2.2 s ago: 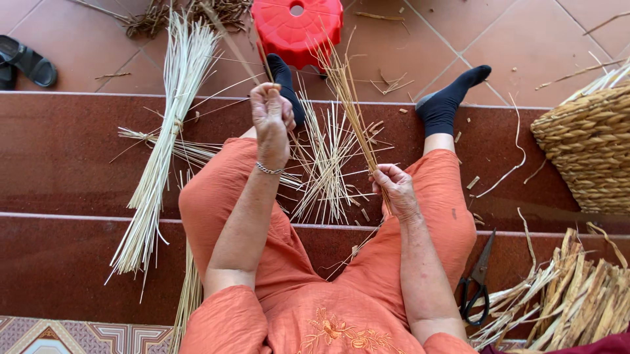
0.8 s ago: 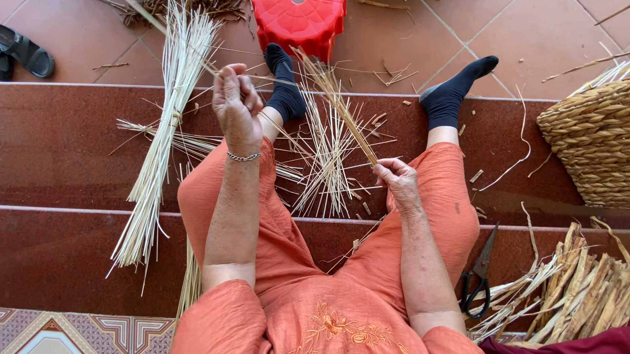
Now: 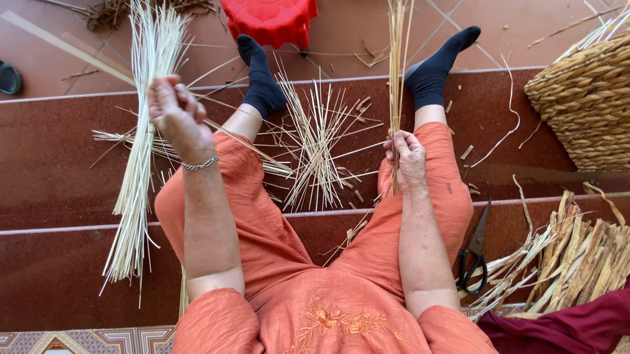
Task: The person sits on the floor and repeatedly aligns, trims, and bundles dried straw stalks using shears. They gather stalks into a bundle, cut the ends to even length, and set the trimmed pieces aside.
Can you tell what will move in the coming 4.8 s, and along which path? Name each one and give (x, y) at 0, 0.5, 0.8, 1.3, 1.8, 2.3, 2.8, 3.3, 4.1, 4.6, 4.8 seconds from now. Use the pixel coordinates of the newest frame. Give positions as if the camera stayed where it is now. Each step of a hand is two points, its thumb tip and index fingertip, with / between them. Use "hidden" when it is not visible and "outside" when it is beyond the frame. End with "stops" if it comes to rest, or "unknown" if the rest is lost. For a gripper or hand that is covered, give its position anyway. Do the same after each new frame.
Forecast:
bundle of tan straw stalks: (396, 93) (348, 108) (361, 104) (371, 92) (338, 101) (316, 113) (326, 114) (338, 104) (319, 119) (319, 120) (317, 124)
few long thin straw strands: (157, 90) (217, 86) (240, 77) (267, 86) (257, 75) (228, 74) (229, 77) (234, 74) (235, 73) (227, 75) (233, 78)
left hand: (153, 78)/(174, 81) (219, 72)/(233, 75) (276, 88)/(267, 75) (291, 95)/(306, 103) (286, 90)/(287, 88) (264, 76)/(262, 70) (258, 77)/(264, 69) (262, 83)/(270, 88) (262, 82)/(272, 81) (246, 88)/(260, 67) (256, 88)/(270, 70)
right hand: (396, 125)/(388, 125) (346, 161)/(341, 156) (349, 155)/(346, 152) (360, 143)/(352, 131) (357, 141)/(350, 142) (350, 151)/(345, 153) (358, 144)/(348, 146) (362, 139)/(353, 145) (354, 150)/(347, 153) (355, 150)/(347, 155) (354, 152)/(345, 161)

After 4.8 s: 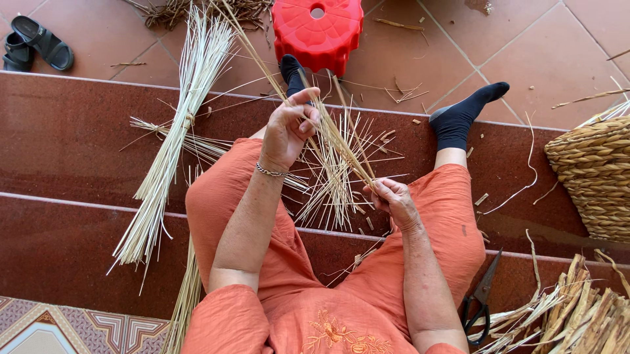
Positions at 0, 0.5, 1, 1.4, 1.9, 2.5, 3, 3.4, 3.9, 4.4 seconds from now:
bundle of tan straw stalks: (345, 148) (341, 149) (356, 140) (356, 141) (352, 145) (370, 127) (366, 129) (370, 133) (361, 149) (394, 129)
few long thin straw strands: (280, 93) (273, 100) (265, 100) (236, 93) (303, 110) (263, 105) (234, 104) (218, 102) (214, 102) (222, 103)
left hand: (299, 105)/(314, 92) (299, 102)/(301, 99) (286, 98)/(287, 101) (258, 87)/(264, 87) (330, 117)/(331, 122) (286, 99)/(293, 104) (251, 91)/(260, 94) (238, 90)/(247, 93) (220, 89)/(231, 96) (232, 88)/(242, 93)
right hand: (375, 179)/(365, 187) (374, 182)/(365, 188) (378, 175)/(368, 179) (380, 173)/(371, 175) (376, 176)/(370, 174) (386, 166)/(377, 165) (389, 166)/(380, 166) (393, 164)/(387, 165) (401, 159)/(391, 169) (417, 167)/(393, 158)

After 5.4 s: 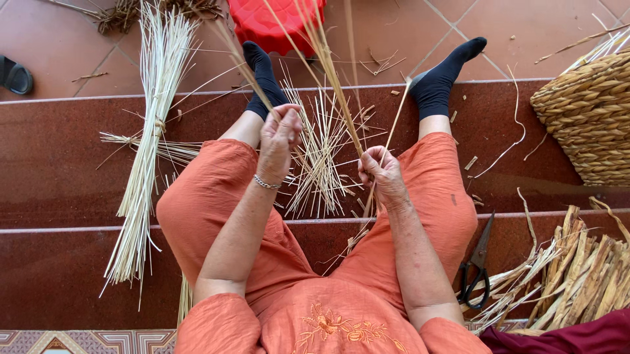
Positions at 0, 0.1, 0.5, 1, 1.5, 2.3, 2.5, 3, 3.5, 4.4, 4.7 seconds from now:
bundle of tan straw stalks: (343, 106) (339, 107) (319, 117) (318, 137) (346, 97) (425, 85) (424, 89) (409, 106) (401, 110) (385, 125) (374, 128)
few long thin straw strands: (258, 90) (267, 91) (236, 97) (258, 93) (161, 106) (242, 103) (249, 96) (279, 92) (313, 135) hidden hidden
left hand: (292, 111)/(298, 111) (300, 113)/(305, 111) (269, 97)/(272, 95) (290, 98)/(294, 95) (163, 85)/(180, 85) (255, 89)/(266, 87) (262, 94)/(268, 87) (294, 94)/(298, 90) (321, 132)/(314, 123) (363, 183)/(366, 175) (358, 177)/(369, 184)
right hand: (364, 150)/(364, 154) (364, 151)/(363, 155) (357, 156)/(358, 161) (351, 162)/(353, 163) (367, 139)/(362, 141) (419, 123)/(409, 116) (409, 124)/(405, 114) (397, 127)/(393, 116) (393, 129)/(388, 119) (379, 146)/(376, 144) (424, 178)/(422, 169)

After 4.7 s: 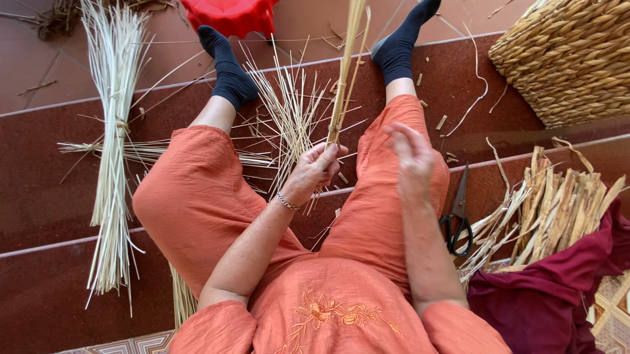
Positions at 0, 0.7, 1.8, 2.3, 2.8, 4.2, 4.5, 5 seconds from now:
black-handled shears: (457, 213) (455, 217) (371, 205) (368, 196) (373, 194) (399, 171) (432, 160) (451, 218)
bundle of tan straw stalks: (342, 93) (354, 97) (356, 92) (361, 92) (353, 93) (383, 88) (375, 86) (348, 86)
left hand: (333, 146)/(345, 152) (348, 154)/(353, 149) (337, 149)/(340, 129) (344, 154)/(345, 132) (338, 151)/(341, 132) (349, 162)/(351, 142) (342, 156)/(347, 141) (329, 134)/(337, 142)
right hand: (397, 136)/(394, 128) (441, 235)/(463, 221) (403, 220)/(353, 199) (392, 209)/(349, 188) (385, 212)/(353, 182) (396, 190)/(359, 170) (423, 186)/(380, 157) (429, 244)/(413, 215)

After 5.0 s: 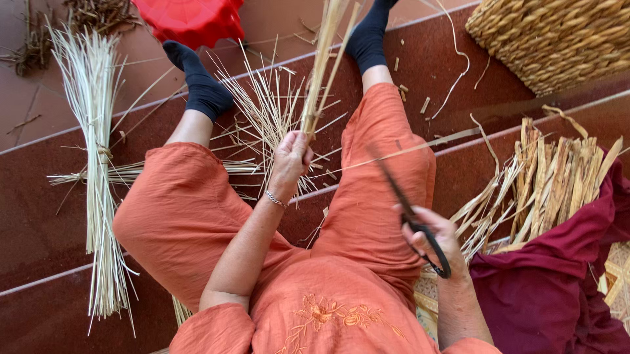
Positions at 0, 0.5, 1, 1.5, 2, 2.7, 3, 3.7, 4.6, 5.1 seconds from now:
black-handled shears: (409, 216) (453, 210) (462, 194) stops
bundle of tan straw stalks: (316, 84) (315, 79) (340, 66) (351, 39) (350, 35) (373, 15) (358, 28) (258, 26) outside outside
small bunch of split straw strands: hidden hidden hidden (427, 67) (444, 50) (405, 38) (403, 49) (460, 62) (357, 81) (408, 73)
left hand: (304, 135)/(314, 141) (298, 140)/(302, 145) (323, 124)/(326, 128) (327, 119)/(329, 122) (325, 113)/(327, 118) (333, 106)/(333, 106) (330, 108)/(333, 111) (280, 98)/(287, 106) (269, 31)/(279, 44) (301, 75)/(308, 77)
right hand: (414, 236)/(398, 207) (440, 217)/(464, 204) (437, 144)/(448, 136) (433, 52)/(416, 57) (480, 14)/(470, 18) (384, 34)/(382, 39) (390, 45)/(390, 45) (455, 45)/(453, 44) (347, 72)/(330, 80) (418, 56)/(403, 61)

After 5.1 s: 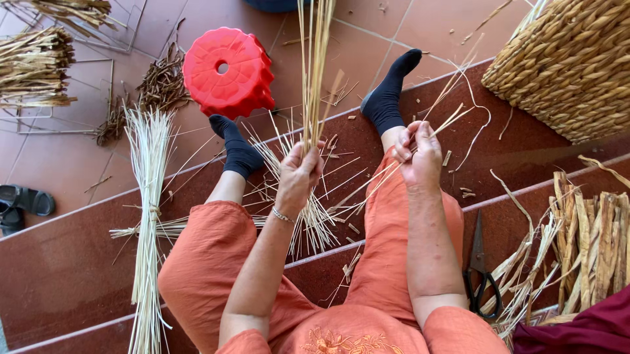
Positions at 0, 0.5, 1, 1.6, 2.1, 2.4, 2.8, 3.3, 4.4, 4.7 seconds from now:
bundle of tan straw stalks: (312, 87) (353, 107) (357, 117) (367, 120) (383, 144) (375, 149) (397, 131) (399, 127) (401, 139) (404, 129)
small bunch of split straw strands: (418, 138) (395, 138) (435, 133) (459, 126) (412, 127) (402, 133) (422, 124) (415, 122) (410, 133) (415, 125)
left hand: (315, 148)/(322, 148) (341, 169)/(347, 174) (337, 176)/(343, 180) (336, 179)/(345, 178) (335, 201)/(336, 190) (324, 204)/(329, 200) (298, 205)/(304, 214) (299, 216)/(289, 203) (317, 167)/(322, 171) (320, 167)/(298, 136)
right hand: (427, 122)/(412, 127) (380, 135)/(377, 141) (445, 119)/(426, 119) (452, 122)/(439, 121) (396, 124)/(390, 118) (394, 123)/(384, 132) (428, 97)/(415, 110) (402, 112)/(391, 124) (396, 120)/(388, 134) (402, 116)/(392, 128)

